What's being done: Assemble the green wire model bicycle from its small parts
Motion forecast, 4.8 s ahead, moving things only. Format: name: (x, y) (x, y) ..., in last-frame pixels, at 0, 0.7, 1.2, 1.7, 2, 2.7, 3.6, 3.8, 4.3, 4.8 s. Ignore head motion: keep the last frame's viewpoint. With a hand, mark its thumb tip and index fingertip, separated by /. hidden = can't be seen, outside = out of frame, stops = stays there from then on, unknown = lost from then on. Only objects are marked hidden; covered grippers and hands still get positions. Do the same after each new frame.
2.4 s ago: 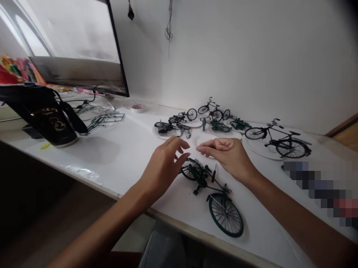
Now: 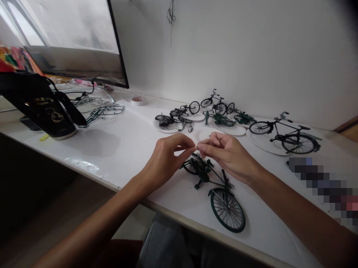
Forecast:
green model bicycle without handlebar: (215, 188) (215, 189) (211, 187) (210, 188) (210, 188) (210, 188) (208, 188) (208, 189) (207, 187) (204, 185)
left hand: (195, 148)/(195, 147) (193, 152)/(187, 161) (190, 151)/(190, 157) (190, 152)/(190, 157) (190, 151)/(190, 157) (189, 151)/(188, 158) (188, 151)/(186, 160) (188, 152)/(188, 158) (189, 150)/(189, 156) (189, 149)/(188, 153)
right hand: (200, 145)/(219, 146) (198, 156)/(216, 157) (197, 156)/(216, 159) (197, 155)/(198, 159) (196, 156)/(198, 161) (199, 161)/(204, 172) (197, 170)/(198, 178) (198, 168)/(199, 175) (207, 151)/(215, 158) (228, 175)/(234, 177)

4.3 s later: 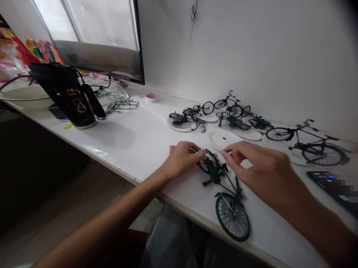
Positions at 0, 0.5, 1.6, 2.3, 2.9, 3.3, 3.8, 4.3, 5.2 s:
green model bicycle without handlebar: (223, 189) (220, 186) (237, 203) (235, 204) (236, 205) (235, 206) (234, 206) (232, 206) (231, 205)
small black screwdriver: (237, 183) (237, 183) (244, 154) (241, 155) (242, 156) (239, 158) stops
left hand: (206, 151)/(204, 156) (206, 149)/(203, 153) (219, 159)/(219, 164) stops
right hand: (227, 153)/(235, 161) (246, 179)/(251, 182) (243, 155)/(238, 143) (240, 157)/(235, 144) (241, 158)/(237, 142) (238, 157)/(235, 148) (240, 157)/(237, 144) (243, 158)/(239, 139) (246, 159)/(239, 139)

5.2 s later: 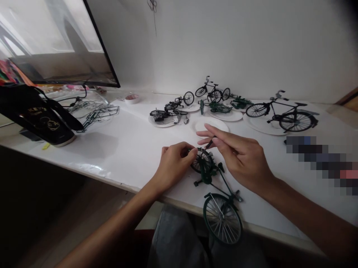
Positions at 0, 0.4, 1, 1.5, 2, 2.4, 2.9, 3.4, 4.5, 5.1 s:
green model bicycle without handlebar: (213, 188) (213, 188) (212, 189) (212, 188) (210, 188) (210, 189) (208, 188) (206, 187) (205, 189) (203, 188)
left hand: (198, 149)/(200, 153) (198, 148)/(200, 152) (199, 148)/(200, 153) (199, 148)/(200, 153) (200, 148)/(201, 153) (199, 149)/(200, 155) (198, 149)/(198, 153) (197, 148)/(197, 151) (201, 156)/(203, 153) (198, 154)/(202, 153)
right hand: (216, 142)/(205, 124) (213, 140)/(204, 124) (213, 140)/(203, 135) (213, 142)/(201, 134) (212, 141)/(203, 131) (206, 143)/(207, 142) (204, 145)/(205, 145) (209, 142)/(198, 139) (214, 141)/(206, 131) (209, 144)/(207, 144)

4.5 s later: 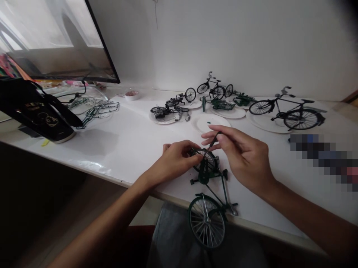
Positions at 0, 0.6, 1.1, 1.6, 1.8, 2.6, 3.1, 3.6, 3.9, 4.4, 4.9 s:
green model bicycle without handlebar: (207, 188) (205, 187) (199, 179) (199, 154) (190, 133) (185, 130) (185, 136) (197, 140) (199, 139) (203, 140) (204, 143)
small black screwdriver: (213, 142) (213, 145) (213, 141) (231, 137) (227, 136) (211, 141) (216, 144) (220, 147) (224, 146) (227, 144) (230, 146)
left hand: (204, 154)/(205, 151) (201, 151)/(204, 151) (199, 148)/(201, 151) (198, 139)/(193, 131) (193, 133)/(180, 107) (187, 132)/(194, 122) (191, 141)/(207, 128) (194, 144)/(211, 131) (198, 142)/(209, 128) (201, 139)/(210, 128) (205, 142)/(216, 130)
right hand: (218, 138)/(209, 128) (213, 142)/(210, 141) (219, 133)/(220, 135) (229, 143)/(241, 139) (231, 141)/(241, 138) (213, 147)/(207, 158) (211, 144)/(205, 155) (215, 141)/(214, 161) (216, 147)/(214, 158) (218, 141)/(217, 155) (221, 140)/(226, 157)

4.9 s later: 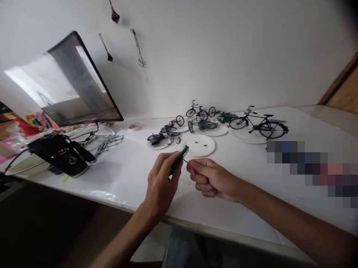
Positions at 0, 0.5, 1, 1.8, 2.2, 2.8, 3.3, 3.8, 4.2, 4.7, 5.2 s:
green model bicycle without handlebar: (177, 164) (170, 163) (166, 163) (176, 167) (178, 164) (183, 165) (189, 165) (188, 166) (187, 165) (185, 164) (196, 174)
small black screwdriver: (190, 165) hidden hidden (233, 155) stops
left hand: (179, 163)/(183, 154) (162, 149)/(161, 148) (154, 152)/(158, 151) (159, 156)/(162, 154) (157, 157)/(159, 154) (170, 169)/(168, 165) (176, 180)/(174, 169) (179, 185)/(177, 172) (180, 183)/(176, 175) (183, 190)/(177, 177) (206, 223)/(213, 197)
right hand: (187, 160)/(196, 173) (216, 143)/(217, 147) (200, 147)/(199, 150) (187, 166)/(184, 164) (190, 160)/(190, 156) (192, 157)/(192, 156) (201, 149)/(197, 147) (198, 156)/(198, 155) (198, 152)/(197, 153) (198, 153)/(197, 155) (203, 194)/(193, 168)

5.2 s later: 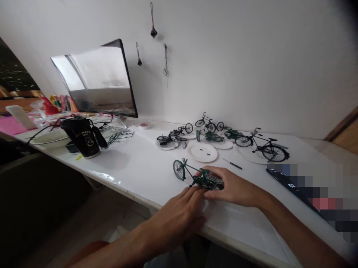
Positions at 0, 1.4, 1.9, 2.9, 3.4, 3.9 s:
miniature silver handlebar: (182, 143) (182, 144) (188, 146) (190, 150) (193, 150) (194, 152)
tiny dark handlebar grip: (201, 150) (201, 150) (201, 150) (208, 155) (205, 150) (203, 149)
left hand: (201, 219)/(211, 198) (184, 147)/(183, 146) (184, 147)/(184, 149) (187, 149)/(187, 151) (191, 153)/(187, 151) (194, 156)/(189, 155)

